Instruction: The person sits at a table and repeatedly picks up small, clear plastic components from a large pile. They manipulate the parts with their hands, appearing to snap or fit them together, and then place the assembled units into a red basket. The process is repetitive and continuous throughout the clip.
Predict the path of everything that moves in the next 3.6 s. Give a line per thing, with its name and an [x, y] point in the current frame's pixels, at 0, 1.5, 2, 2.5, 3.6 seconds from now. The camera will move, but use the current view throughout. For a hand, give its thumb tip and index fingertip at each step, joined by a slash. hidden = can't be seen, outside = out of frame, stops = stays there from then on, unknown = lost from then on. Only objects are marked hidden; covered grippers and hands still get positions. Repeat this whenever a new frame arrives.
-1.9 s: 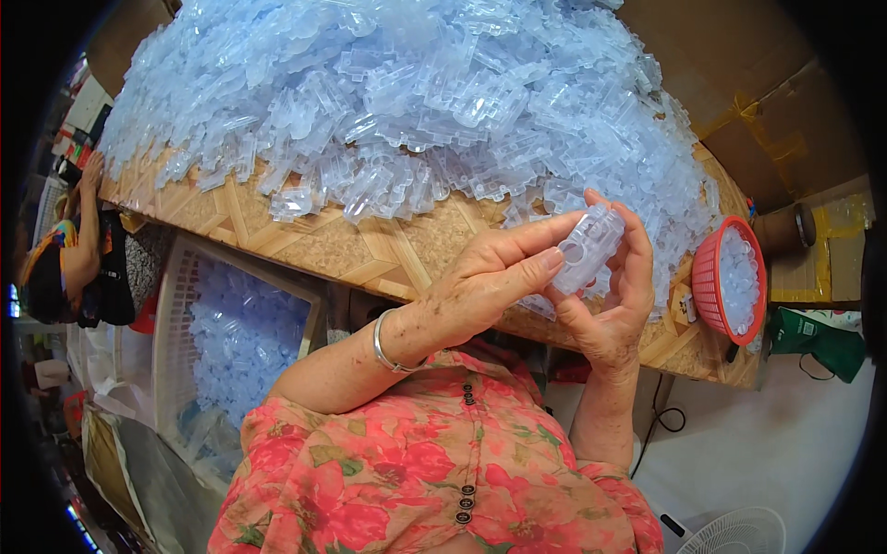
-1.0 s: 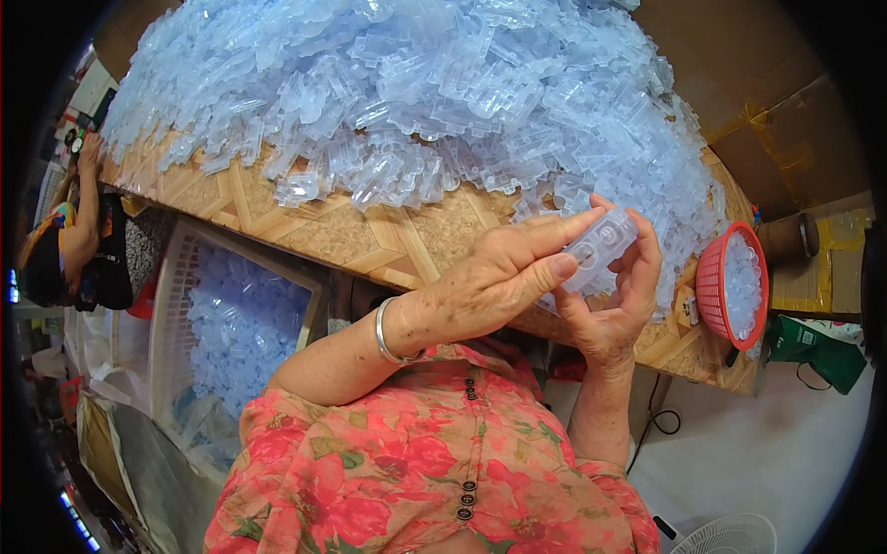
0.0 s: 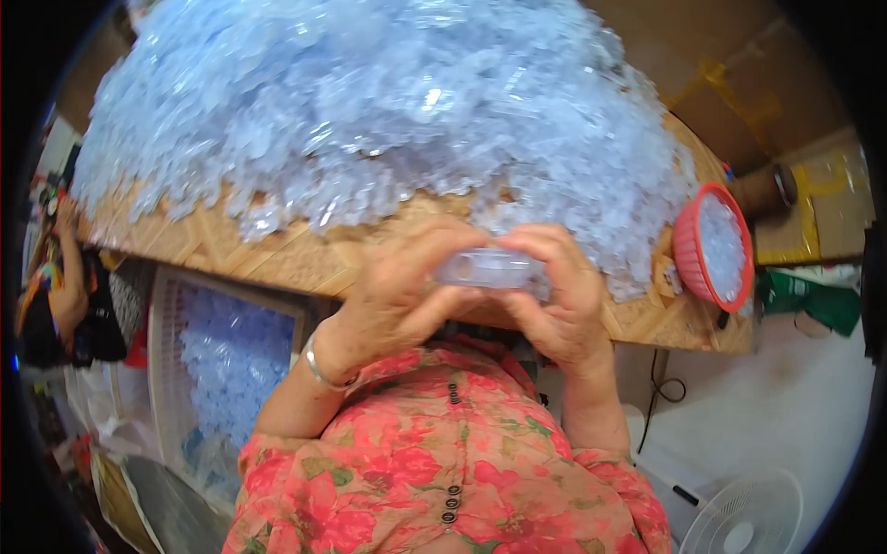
clear plastic casing: [491, 270] [466, 245] [460, 242] [445, 256] [446, 259]
left hand: [471, 290]/[482, 241] [460, 264]/[456, 227] [455, 259]/[447, 228] [441, 275]/[429, 237] [431, 279]/[431, 244]
right hand: [498, 290]/[508, 242] [645, 112]/[646, 109] [563, 156]/[546, 140] [477, 247]/[463, 224] [442, 265]/[437, 241]

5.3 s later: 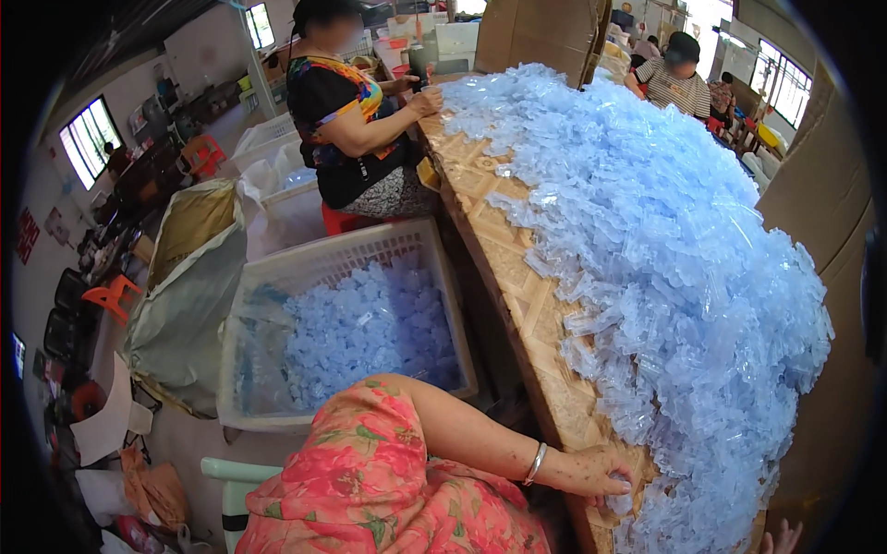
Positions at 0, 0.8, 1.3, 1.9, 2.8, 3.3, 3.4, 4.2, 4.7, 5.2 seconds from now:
clear plastic half-shell: hidden hidden hidden hidden hidden [652, 508] [652, 508] [657, 509] [652, 489] [649, 481]
left hand: [625, 492]/[628, 488] [623, 487]/[628, 487] [614, 486]/[621, 488] [617, 491]/[630, 490] [459, 349]/[470, 334] [623, 501]/[651, 490] [634, 504]/[666, 489] [643, 512]/[660, 499] [655, 463]/[666, 473] [656, 451]/[666, 469]

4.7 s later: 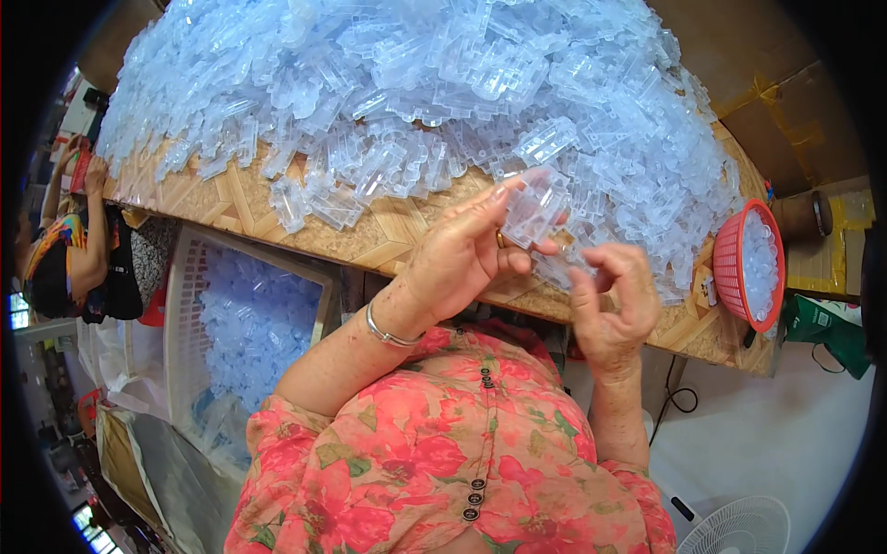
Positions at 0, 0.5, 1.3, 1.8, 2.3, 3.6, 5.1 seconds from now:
clear plastic half-shell: [535, 208] [521, 203] [535, 208] [553, 217] [555, 216] [551, 212] [562, 211]
clear plastic half-shell: [571, 263] [549, 252] [550, 257] hidden hidden hidden hidden
clear plastic half-shell: hidden hidden [648, 216] [579, 232] [572, 225] [690, 152] hidden
left hand: [497, 183]/[538, 173] [481, 170]/[532, 169] [500, 185]/[538, 177] [519, 201]/[557, 187] [521, 209]/[555, 188] [524, 204]/[551, 183] [540, 223]/[555, 187]
right hand: [565, 270]/[588, 251] [554, 276]/[565, 262] [634, 213]/[658, 190] [570, 261]/[588, 247] [540, 272]/[566, 241] [671, 140]/[691, 120] [580, 294]/[571, 275]

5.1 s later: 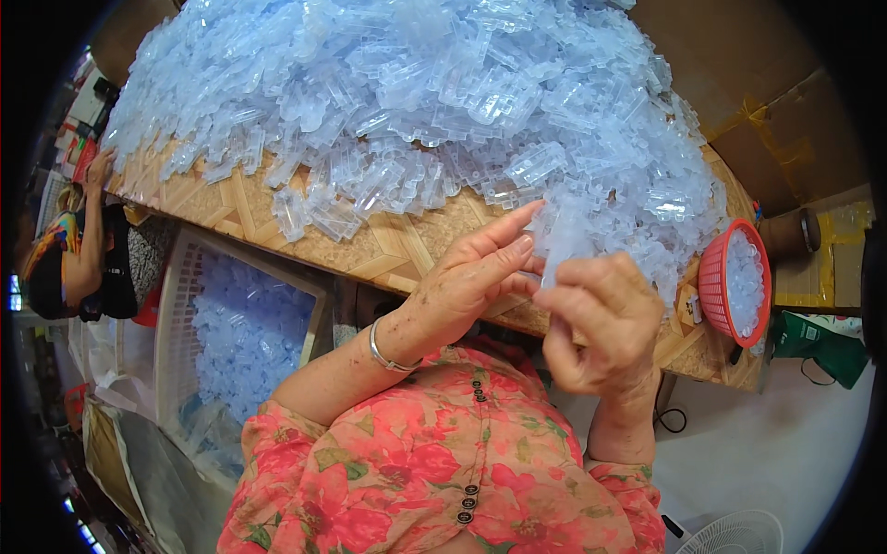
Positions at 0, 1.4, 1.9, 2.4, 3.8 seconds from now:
clear plastic half-shell: [549, 231] [523, 205] [539, 200] [545, 203] [558, 232]
clear plastic half-shell: [567, 247] [603, 218] [684, 121] hidden hidden
clear plastic half-shell: hidden hidden hidden [681, 125] [585, 240]
left hand: [527, 242]/[543, 209] [492, 203]/[517, 184] [507, 193]/[538, 181] [509, 190]/[541, 176] [533, 226]/[555, 194]
right hand: [563, 309]/[554, 290] [597, 242]/[624, 186] [684, 136]/[690, 129] [705, 122]/[706, 121] [598, 210]/[598, 197]

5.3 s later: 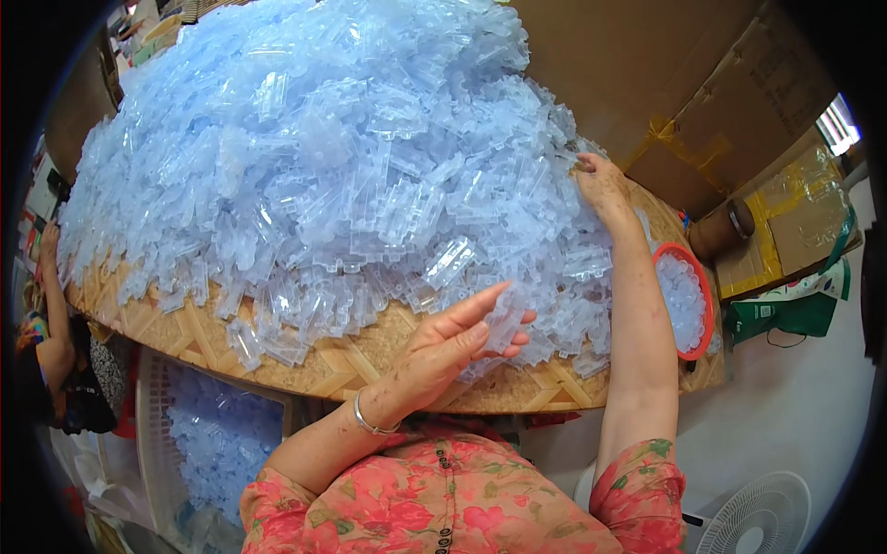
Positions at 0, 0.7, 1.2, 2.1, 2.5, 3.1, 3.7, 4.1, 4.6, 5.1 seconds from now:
clear plastic half-shell: [506, 317] [497, 314] [488, 311] [484, 308] [479, 325] [488, 342] [485, 345] [481, 349] [394, 363] [412, 369]
clear plastic half-shell: hidden hidden [576, 170] [535, 309] [485, 332] [494, 344] [489, 347] [484, 351] [397, 365] [414, 372]
left hand: [486, 324]/[508, 285] [478, 319]/[504, 280] [468, 314]/[495, 278] [469, 316]/[482, 273] [456, 338]/[469, 287] [470, 363]/[477, 299] [476, 381]/[475, 308] [478, 384]/[476, 307] [383, 382]/[387, 348] [397, 384]/[404, 351]
right hand: [580, 174]/[580, 156] [563, 179]/[562, 165] [571, 184]/[578, 184] [523, 320]/[548, 284] [478, 366]/[499, 321] [472, 383]/[508, 298] [460, 381]/[503, 306] [450, 377]/[507, 312] [459, 355]/[445, 327] [431, 383]/[427, 346]

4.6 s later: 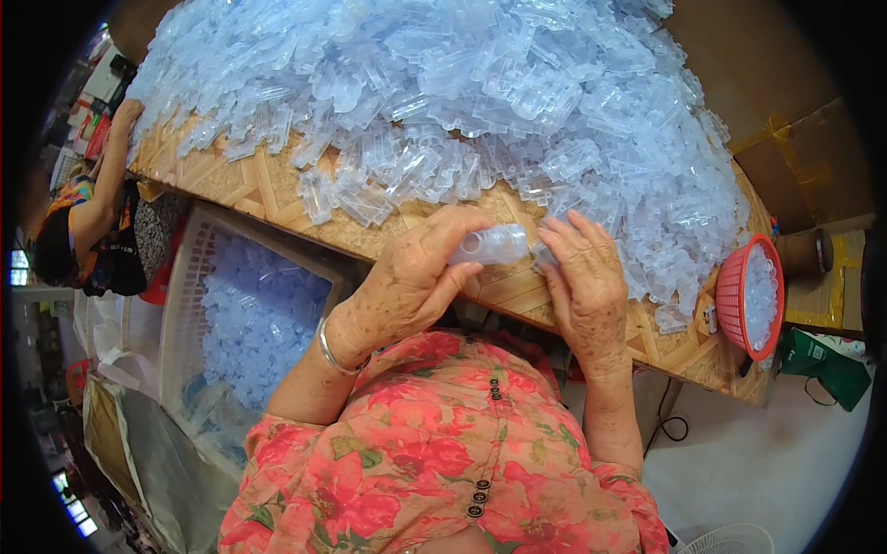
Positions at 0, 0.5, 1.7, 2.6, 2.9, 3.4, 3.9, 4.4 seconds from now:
clear plastic half-shell: [489, 245] [501, 262] [521, 241] [531, 240] [538, 231] [541, 236] stops
clear plastic half-shell: [492, 248] [502, 265] [521, 245] [532, 242] [539, 232] [542, 237] stops
left hand: [470, 264]/[488, 225] [479, 275]/[500, 238] [502, 255]/[513, 221] [522, 260]/[524, 217] [527, 258]/[529, 216] stops
right hand: [553, 263]/[552, 225] [516, 283]/[525, 240] [745, 171]/[740, 157] [732, 141]/[729, 138] [630, 206]/[633, 190] [536, 235]/[545, 225] [546, 236]/[546, 211] [548, 236]/[547, 213]

